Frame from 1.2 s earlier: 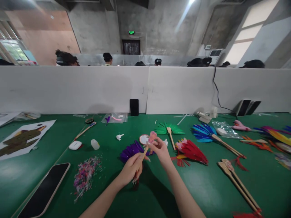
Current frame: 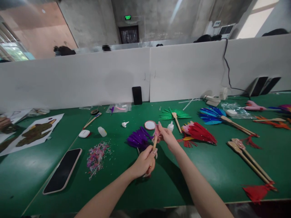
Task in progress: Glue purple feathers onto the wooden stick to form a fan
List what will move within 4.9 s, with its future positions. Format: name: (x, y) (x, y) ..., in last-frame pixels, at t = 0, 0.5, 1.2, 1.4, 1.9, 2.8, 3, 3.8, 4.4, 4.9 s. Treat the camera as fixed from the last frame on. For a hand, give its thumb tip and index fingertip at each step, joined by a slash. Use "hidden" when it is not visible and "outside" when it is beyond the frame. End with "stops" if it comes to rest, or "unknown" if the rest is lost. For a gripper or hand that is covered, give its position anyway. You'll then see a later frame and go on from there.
wooden stick with red tassel: (154, 147) (148, 143) (153, 154) (152, 164) stops
large purple feather bundle: (139, 138) (139, 138) (139, 138) (139, 138) (139, 138) (139, 138) (139, 138) (138, 137) (138, 137) (148, 125)
single purple feather: hidden (157, 137) (154, 132) (156, 132) (154, 132) (127, 124) (127, 127) (133, 123) (121, 136) (122, 135)
left hand: (155, 149)/(156, 155) (149, 144)/(148, 153) (150, 150)/(147, 151) (151, 148)/(150, 149) (153, 136)/(152, 141) (128, 127)/(129, 134) (127, 130)/(127, 135) (135, 127)/(134, 132) (124, 131)/(120, 135) (136, 128)/(135, 129)
right hand: (158, 124)/(155, 133) (160, 139)/(158, 133) (158, 131)/(161, 137) (158, 130)/(162, 136) (158, 127)/(162, 136) (150, 138)/(150, 133) (151, 138)/(151, 134) (145, 139)/(146, 141) (142, 147)/(149, 143) (145, 136)/(147, 133)

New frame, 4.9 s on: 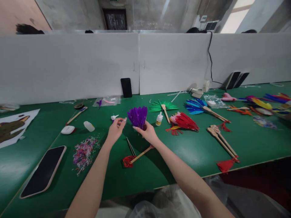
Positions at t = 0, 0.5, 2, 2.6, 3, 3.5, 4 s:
large purple feather bundle: (138, 117) (141, 113) (125, 115) (133, 117) stops
left hand: (126, 121)/(125, 122) (137, 126)/(135, 131) (127, 122)/(128, 129) (132, 124)/(131, 133) stops
right hand: (135, 128)/(137, 125) (141, 121)/(142, 123) (138, 114)/(139, 118) (134, 113)/(136, 115) (137, 111)/(140, 117) (139, 111)/(139, 115) (137, 114)/(138, 116)

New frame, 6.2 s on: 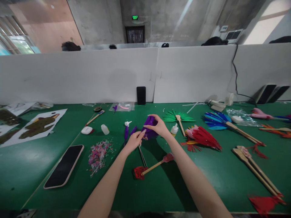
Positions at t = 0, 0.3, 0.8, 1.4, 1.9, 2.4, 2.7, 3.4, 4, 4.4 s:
large purple feather bundle: (150, 127) (151, 129) (153, 131) (149, 130) (141, 120) (144, 122) (146, 127) (155, 124) (156, 122) (159, 123)
small purple feather bunch: hidden hidden hidden hidden hidden hidden (132, 122) (126, 124) (123, 124) (128, 124)
left hand: (146, 131)/(144, 139) (147, 132)/(142, 141) (147, 133)/(145, 141) (143, 130)/(142, 138) (134, 124)/(138, 133) (139, 127)/(141, 129) (136, 126)/(137, 125) (129, 124)/(130, 128) (123, 123)/(125, 126) (132, 124)/(130, 132)
right hand: (146, 126)/(149, 116) (147, 123)/(149, 118) (152, 119)/(151, 121) (154, 118)/(153, 121) (155, 115)/(153, 126) (144, 127)/(147, 129) (143, 132)/(145, 130) (153, 128)/(156, 130) (156, 125)/(159, 128) (158, 126)/(161, 127)

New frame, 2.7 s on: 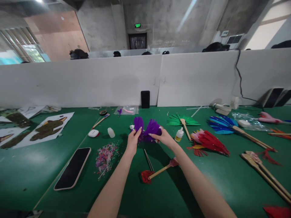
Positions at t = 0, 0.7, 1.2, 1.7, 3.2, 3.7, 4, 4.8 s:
large purple feather bundle: (152, 130) (161, 127) (162, 126) (165, 126) (157, 135) (154, 137) (159, 135) (155, 134)
small purple feather bunch: (138, 125) (132, 127) (130, 127) (134, 127) (134, 135) stops
left hand: (143, 129)/(143, 128) (136, 127)/(136, 131) (130, 126)/(131, 129) (139, 128)/(137, 135) (90, 172)/(76, 165) (142, 150)/(137, 134) (157, 141)/(155, 132) (156, 142)/(153, 136)
right hand: (150, 135)/(151, 134) (159, 131)/(162, 134) (162, 128)/(165, 131) (164, 129)/(167, 131) (156, 136)/(158, 139) (154, 139)/(155, 140) (166, 126)/(160, 135) (154, 137)/(152, 133)

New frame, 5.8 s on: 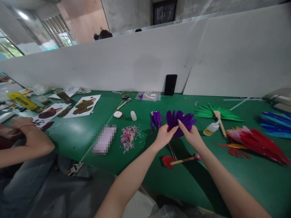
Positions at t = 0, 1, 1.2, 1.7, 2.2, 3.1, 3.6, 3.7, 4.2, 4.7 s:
large purple feather bundle: (180, 122) (162, 114) (159, 114) (149, 113) (152, 110) (158, 113) (151, 113) (155, 114) (157, 116) (157, 116)
thin purple feather tuft: hidden (183, 128) (182, 128) (182, 132) (171, 114) (177, 115) (186, 114) (187, 113) (183, 114) (180, 117)
left hand: (178, 127)/(179, 127) (166, 118)/(166, 118) (165, 117)/(166, 118) (154, 113)/(155, 115) (156, 113)/(155, 112) (165, 117)/(166, 115) (154, 113)/(154, 113) (157, 115)/(154, 113) (167, 119)/(169, 119) (166, 118)/(167, 121)
right hand: (178, 122)/(175, 123) (176, 125)/(170, 120) (175, 126)/(170, 123) (176, 129)/(168, 127) (166, 111)/(165, 111) (174, 115)/(174, 125) (185, 112)/(183, 120) (186, 113)/(184, 120) (181, 113)/(178, 119) (179, 115)/(176, 120)

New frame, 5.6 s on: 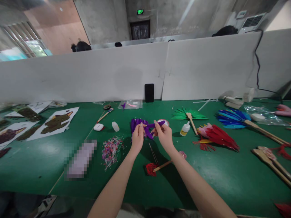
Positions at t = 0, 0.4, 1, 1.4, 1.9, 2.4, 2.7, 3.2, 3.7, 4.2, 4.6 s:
thin purple feather tuft: (157, 124) (157, 125) (157, 125) (157, 125) (156, 125) (158, 127) (160, 128) stops
left hand: (143, 125)/(146, 127) (143, 127)/(144, 125) (144, 126)/(145, 125) (141, 126)/(144, 127) (144, 126)/(145, 127) (146, 127)/(149, 128) (149, 128)/(149, 127) (147, 128)/(148, 129) stops

